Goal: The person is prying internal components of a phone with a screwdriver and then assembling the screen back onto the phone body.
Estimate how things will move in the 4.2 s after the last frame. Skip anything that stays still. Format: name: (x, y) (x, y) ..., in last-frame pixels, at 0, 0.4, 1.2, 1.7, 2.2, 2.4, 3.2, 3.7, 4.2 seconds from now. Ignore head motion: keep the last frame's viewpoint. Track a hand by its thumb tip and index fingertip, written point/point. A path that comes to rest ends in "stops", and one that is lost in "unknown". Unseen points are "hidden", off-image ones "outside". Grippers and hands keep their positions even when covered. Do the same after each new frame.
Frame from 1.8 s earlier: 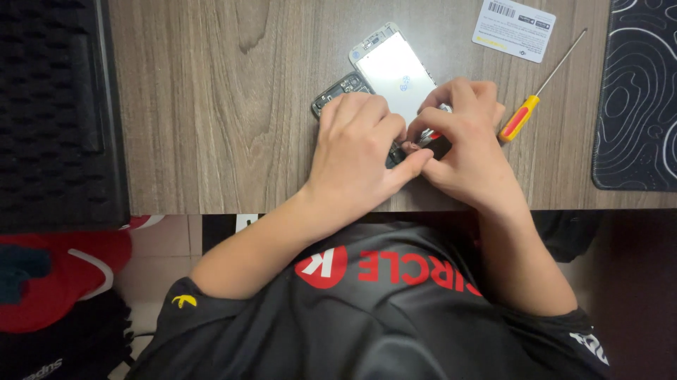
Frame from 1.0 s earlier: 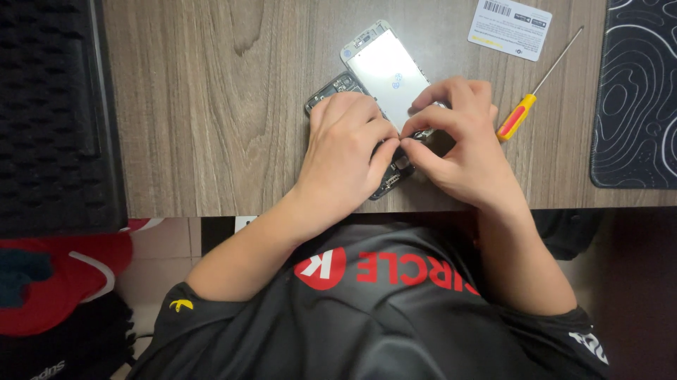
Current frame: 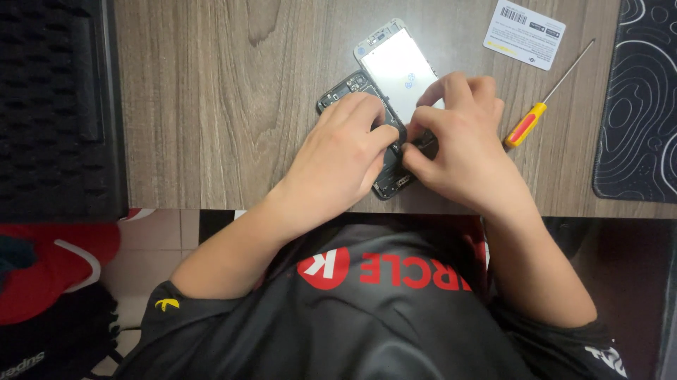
left hand: (379, 148)/(379, 147) (392, 149)/(386, 144) (403, 135)/(394, 143) (403, 136)/(392, 142) (386, 139)/(385, 134) (380, 151)/(378, 145) (397, 150)/(383, 143) (399, 140)/(389, 144) (396, 136)/(390, 135)

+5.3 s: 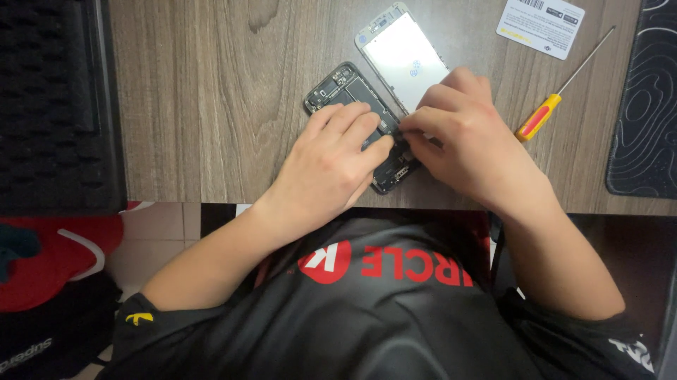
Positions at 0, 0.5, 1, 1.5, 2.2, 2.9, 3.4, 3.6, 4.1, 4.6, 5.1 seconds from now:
right hand: (408, 130)/(403, 131) (416, 129)/(414, 135) (414, 132)/(407, 140) (416, 129)/(415, 140) (421, 133)/(400, 137) (416, 139)/(402, 138) (409, 145)/(401, 140) (412, 145)/(402, 139) (409, 142)/(403, 139) (427, 144)/(416, 133) (450, 121)/(451, 112)

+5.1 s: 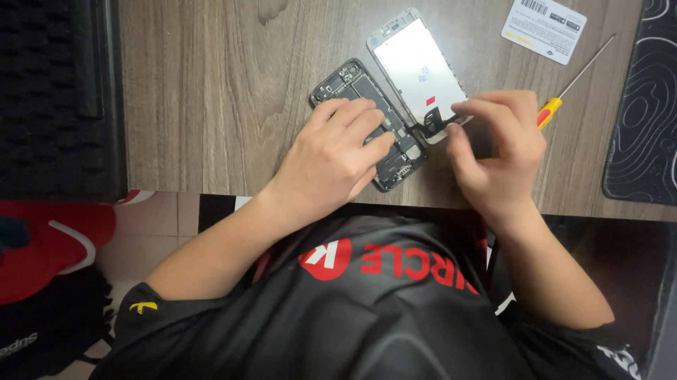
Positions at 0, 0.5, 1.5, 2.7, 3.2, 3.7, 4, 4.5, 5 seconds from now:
right hand: (455, 119)/(457, 110) (425, 115)/(424, 119) (417, 124)/(405, 135) (409, 130)/(407, 132) (405, 127)/(405, 131) (404, 131)/(408, 134) (413, 135)/(405, 138) (419, 158)/(407, 141) (406, 169)/(404, 141)

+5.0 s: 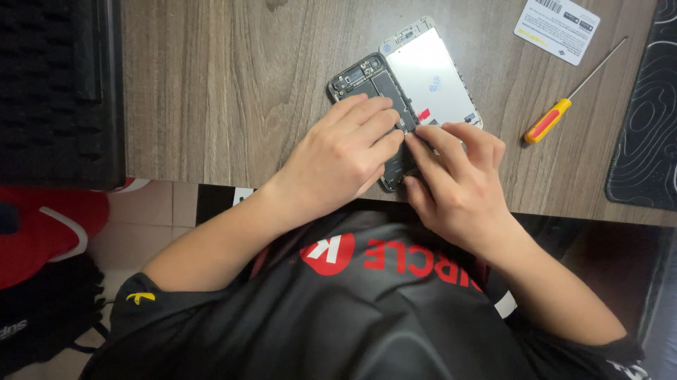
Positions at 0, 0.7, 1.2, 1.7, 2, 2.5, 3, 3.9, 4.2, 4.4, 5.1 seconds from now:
right hand: (412, 167)/(412, 138) (406, 172)/(416, 139) (406, 171)/(413, 138) (406, 166)/(411, 135) (407, 167)/(412, 135) (414, 175)/(417, 146) (412, 165)/(415, 140) (421, 155)/(413, 135) (412, 158)/(411, 132) (416, 161)/(415, 140) (471, 130)/(487, 102)

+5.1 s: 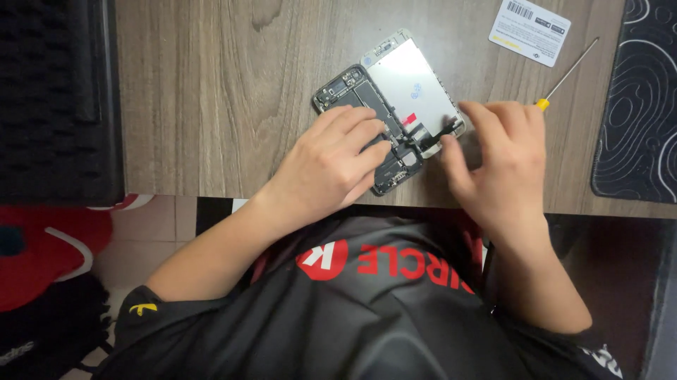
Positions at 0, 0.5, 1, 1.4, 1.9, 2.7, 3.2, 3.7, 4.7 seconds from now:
white phone screen assembly: (414, 92) (413, 91) (417, 88) (418, 88) (395, 97) (382, 107) (378, 113) (390, 117) (390, 120)
dark phone body: (367, 129) (367, 129) (366, 129) (365, 129) (366, 128) (365, 130) (369, 135) (371, 139) (381, 137)
left hand: (373, 155)/(379, 148) (372, 153)/(379, 147) (372, 153)/(377, 149) (372, 153)/(377, 149) (383, 168)/(383, 142) (381, 174)/(376, 155) (380, 180)/(383, 162) (340, 114)/(343, 78) (349, 137)/(351, 83)
right hand: (451, 133)/(464, 106) (426, 133)/(453, 109) (456, 118)/(463, 102) (443, 134)/(438, 103) (436, 129)/(433, 117) (430, 137)/(421, 131) (434, 140)/(420, 138) (431, 137)/(426, 134) (453, 137)/(429, 126)

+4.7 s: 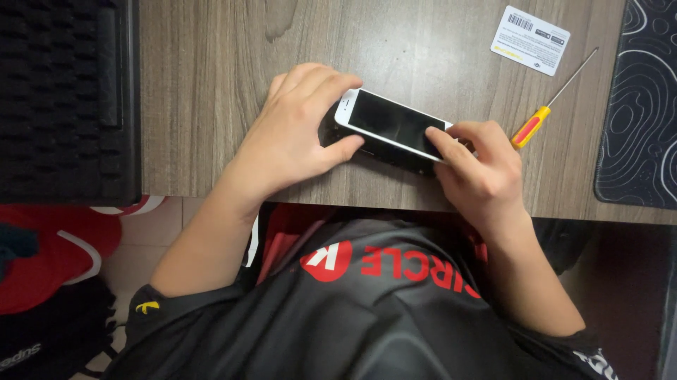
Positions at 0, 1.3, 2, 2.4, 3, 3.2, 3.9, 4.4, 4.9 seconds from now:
white phone screen assembly: (396, 126) (395, 128) (404, 128) (404, 136) (408, 134) (411, 134) (416, 148) (418, 153) (423, 154)
dark phone body: (387, 141) (391, 133) (403, 132) (403, 139) (407, 135) (411, 134) (416, 137) (417, 140) (421, 141)
left hand: (356, 141)/(359, 90) (360, 149)/(370, 89) (357, 154)/(371, 98) (354, 152)/(373, 103) (376, 147)/(382, 106) (377, 144)/(384, 98) (381, 154)/(392, 112) (379, 155)/(387, 118) (374, 159)/(384, 109)
right hand: (457, 142)/(434, 131) (418, 164)/(424, 114) (430, 168)/(440, 106) (429, 175)/(438, 100) (431, 165)/(445, 102) (432, 167)/(450, 104) (435, 163)/(466, 121) (435, 168)/(475, 133) (427, 183)/(485, 140)

